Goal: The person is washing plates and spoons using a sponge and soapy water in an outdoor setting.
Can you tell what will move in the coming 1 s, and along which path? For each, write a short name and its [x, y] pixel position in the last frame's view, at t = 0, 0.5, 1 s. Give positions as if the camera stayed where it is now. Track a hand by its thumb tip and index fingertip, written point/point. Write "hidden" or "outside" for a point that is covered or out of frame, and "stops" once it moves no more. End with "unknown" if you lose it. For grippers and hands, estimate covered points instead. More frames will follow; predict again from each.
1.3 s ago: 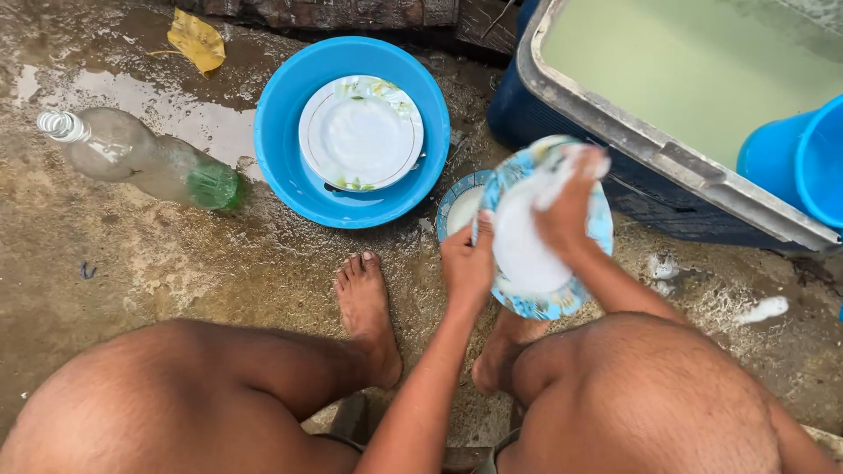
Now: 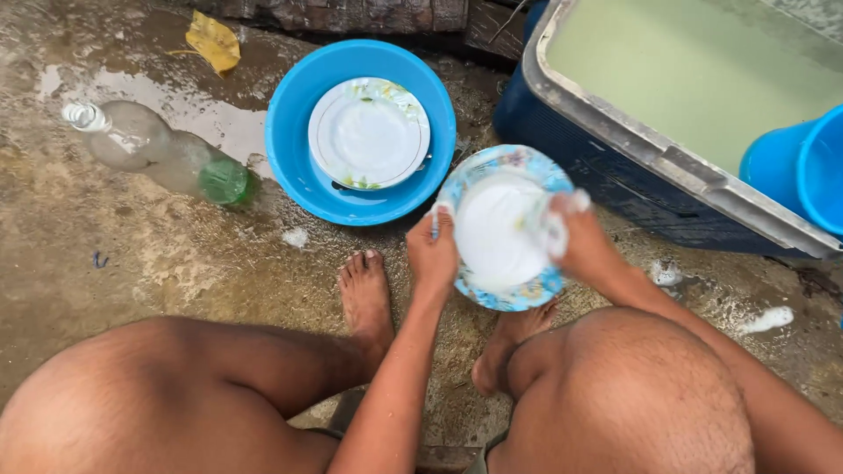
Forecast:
soapy sponge: [543, 224] [493, 258] [523, 207]
right hand: [529, 248]/[525, 232] [506, 256]/[498, 233] [523, 240]/[524, 203]

